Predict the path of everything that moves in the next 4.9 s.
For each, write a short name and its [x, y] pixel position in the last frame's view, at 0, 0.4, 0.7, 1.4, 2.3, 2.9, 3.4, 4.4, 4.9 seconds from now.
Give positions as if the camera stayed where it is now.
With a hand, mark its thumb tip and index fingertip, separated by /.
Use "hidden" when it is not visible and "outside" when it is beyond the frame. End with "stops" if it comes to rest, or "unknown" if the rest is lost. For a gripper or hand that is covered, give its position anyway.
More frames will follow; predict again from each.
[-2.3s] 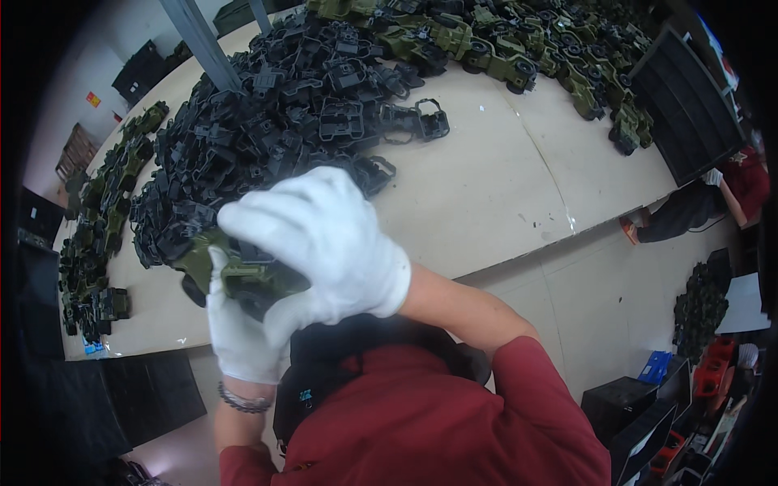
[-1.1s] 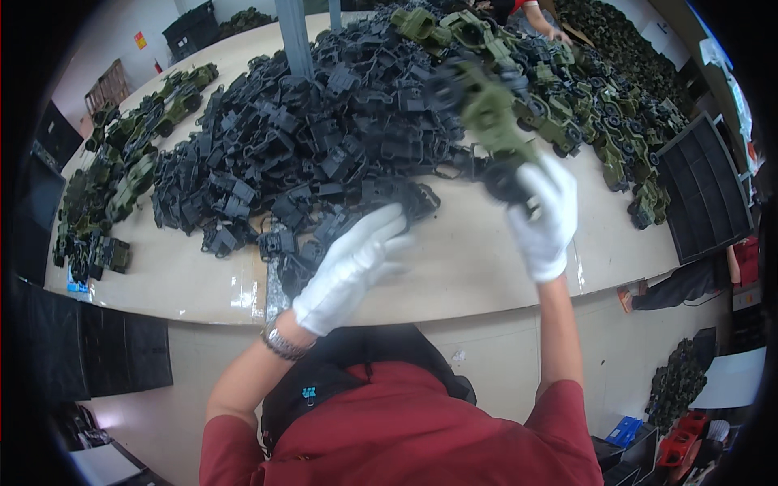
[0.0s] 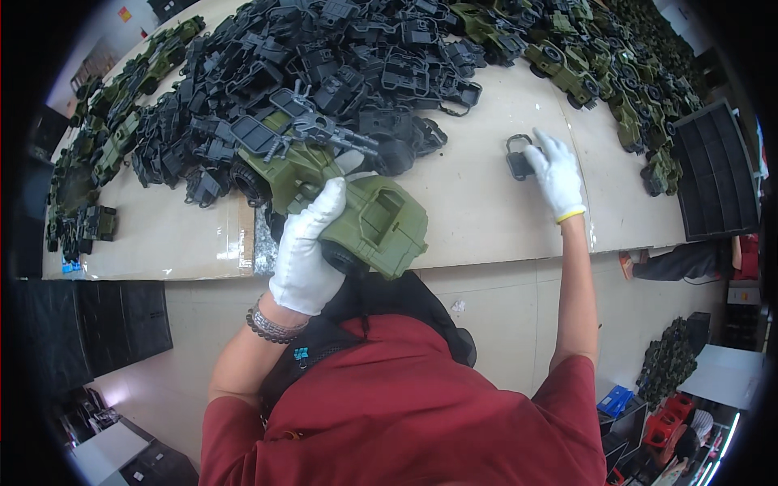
green toy military jeep: [331, 194] [317, 188] [315, 183] [320, 184] [188, 162] hidden hidden hidden hidden
green toy military jeep: hidden hidden hidden hidden hidden [495, 34] [525, 106] [299, 177] [299, 184]
black plastic jeep cover piece: [520, 158] [477, 178] [411, 222] [411, 230] hidden hidden hidden hidden hidden
black plastic jeep cover piece: hidden hidden hidden hidden hidden [457, 103] [461, 113] [476, 151] [409, 217]
left hand: [330, 183]/[358, 165] [335, 181]/[349, 166] [342, 192]/[349, 174] [380, 226]/[370, 192] [159, 147]/[186, 132] [203, 122]/[214, 109] [361, 157]/[433, 210] [318, 174]/[334, 154] [344, 203]/[341, 180]
right hand: [528, 153]/[538, 133] [455, 210]/[463, 146] [392, 270]/[388, 188] [395, 269]/[394, 200] [403, 102]/[437, 32] [499, 53]/[541, 36] [580, 144]/[573, 71] [452, 183]/[467, 119] [381, 269]/[380, 183]

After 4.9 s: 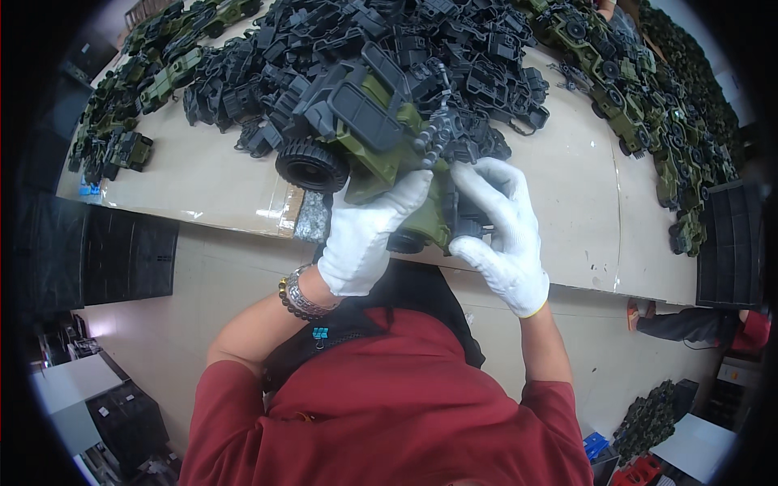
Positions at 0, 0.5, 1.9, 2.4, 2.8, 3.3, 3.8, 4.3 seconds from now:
green toy military jeep: [377, 152] [378, 144] [154, 60] hidden hidden hidden hidden hidden
green toy military jeep: hidden hidden hidden [613, 145] [654, 168] [598, 221] [604, 217] [579, 238]
left hand: [420, 182]/[417, 160] [409, 199]/[427, 167] [137, 51]/[150, 52] [228, 80]/[217, 62] [386, 184]/[381, 164] [439, 254]/[444, 234] [456, 274]/[468, 254] [501, 252]/[550, 180]
right hand: [445, 253]/[460, 172] [456, 247]/[464, 172] [552, 93]/[560, 86] [552, 104]/[573, 84] [614, 136]/[572, 102] [590, 222]/[616, 194] [559, 253]/[588, 217] [584, 275]/[600, 236]

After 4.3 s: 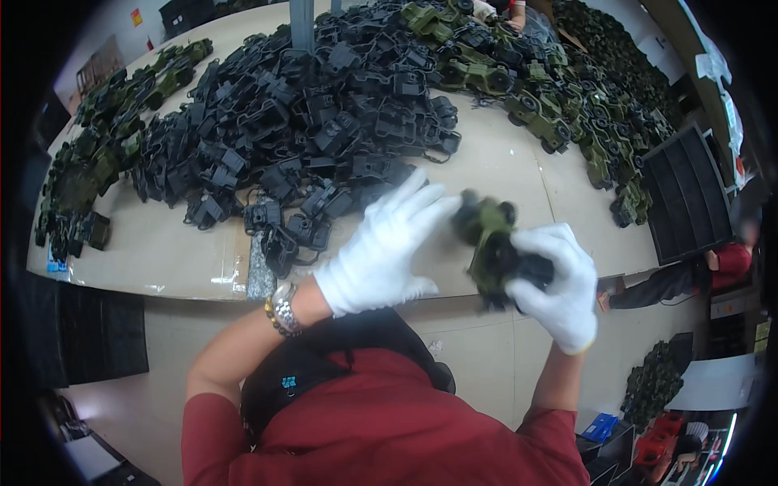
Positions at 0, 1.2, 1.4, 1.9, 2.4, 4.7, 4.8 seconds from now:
green toy military jeep: [496, 249] [366, 232] [350, 219] [343, 216] [336, 216] hidden hidden
black plastic jeep cover piece: hidden [499, 215] [483, 219] [424, 263] [404, 265] hidden hidden
left hand: [430, 280]/[455, 205] [373, 236]/[389, 228] [366, 225]/[376, 214] [376, 245]/[376, 226] [371, 245]/[368, 220] [394, 180]/[416, 175] [386, 178]/[410, 173]
right hand: [511, 281]/[515, 242] [492, 209]/[498, 188] [464, 233]/[477, 191] [403, 290]/[416, 227] [385, 302]/[392, 220] [473, 109]/[486, 76] [465, 118]/[487, 82]

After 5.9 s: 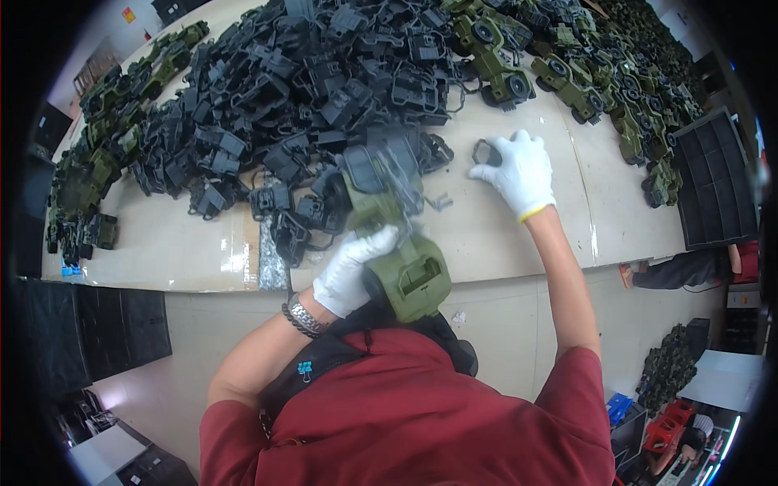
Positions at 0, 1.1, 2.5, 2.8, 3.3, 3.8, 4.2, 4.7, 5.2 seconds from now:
green toy military jeep: [391, 231] [357, 186] hidden hidden hidden hidden hidden hidden hidden
green toy military jeep: [492, 61] [492, 61] [503, 65] [509, 64] [368, 257] [336, 256] [334, 220] [320, 205] [326, 197]
black plastic jeep cover piece: [490, 154] [440, 253] hidden hidden hidden hidden hidden hidden hidden
black plastic jeep cover piece: hidden hidden hidden hidden hidden [500, 91] [530, 169] [430, 235] [402, 259]
left hand: [391, 229]/[409, 214] [398, 218]/[387, 191] [103, 53]/[120, 62] [306, 115]/[362, 149] [344, 246]/[435, 243] [310, 257]/[382, 232] [309, 210]/[359, 194] [345, 208]/[351, 189] [344, 257]/[368, 214]
right hand: [484, 170]/[493, 141] [403, 298]/[427, 203] [501, 91]/[529, 72] [528, 105]/[556, 77] [474, 121]/[463, 80] [491, 105]/[496, 72] [523, 183]/[538, 154] [403, 267]/[415, 191] [387, 294]/[391, 215]

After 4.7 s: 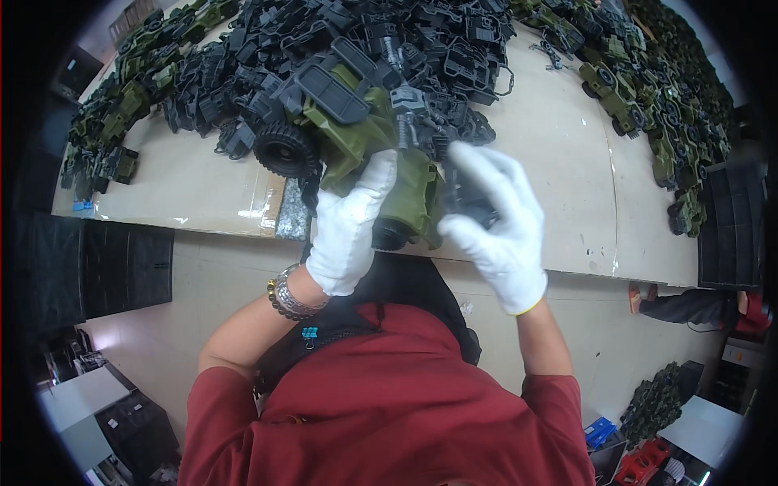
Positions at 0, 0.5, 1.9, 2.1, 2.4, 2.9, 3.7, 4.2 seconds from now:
green toy military jeep: [359, 152] [364, 146] [188, 77] hidden hidden hidden hidden hidden
green toy military jeep: hidden hidden hidden hidden [554, 57] [571, 99] [374, 208] [366, 186]
black plastic jeep cover piece: [468, 200] [436, 220] hidden hidden hidden hidden hidden hidden
black plastic jeep cover piece: hidden hidden hidden hidden hidden hidden [526, 69] [547, 162]
left hand: [385, 158]/[391, 144] [371, 213]/[406, 170] [159, 49]/[199, 48] [110, 50]/[131, 53] [207, 95]/[188, 83] [415, 185]/[417, 159] [378, 216]/[397, 204] [368, 175]/[389, 155]
right hand: [436, 227]/[458, 155] [414, 254]/[431, 173] [463, 148]/[484, 103] [542, 106]/[551, 92] [556, 75]/[588, 53] [563, 120]/[587, 111] [527, 66]/[541, 46] [540, 160]/[560, 134]

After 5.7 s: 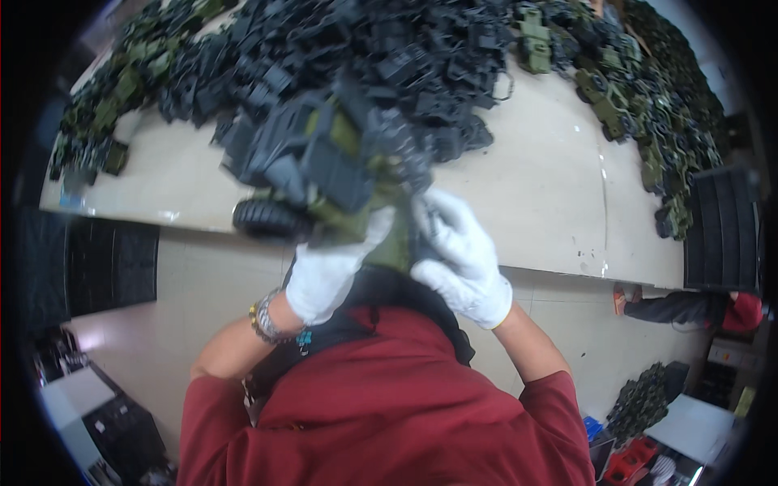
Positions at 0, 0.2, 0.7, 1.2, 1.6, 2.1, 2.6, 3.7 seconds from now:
green toy military jeep: [334, 176] [315, 171] [341, 185] [118, 42] hidden hidden hidden hidden
green toy military jeep: [534, 39] [534, 39] [534, 39] [534, 39] [557, 45] [388, 161] [334, 197] [368, 148]
black plastic jeep cover piece: hidden [480, 131] [480, 131] [480, 131] [480, 131] [480, 131] [481, 132] [463, 212]
left hand: [354, 241]/[390, 209] [310, 170]/[355, 152] [383, 222]/[368, 162] unknown
right hand: [415, 278]/[410, 204] [396, 284]/[413, 161] [364, 291]/[397, 138] [522, 59]/[551, 37] [565, 59]/[573, 63] [485, 171]/[413, 182] [489, 155]/[494, 135] [435, 237]/[454, 153]

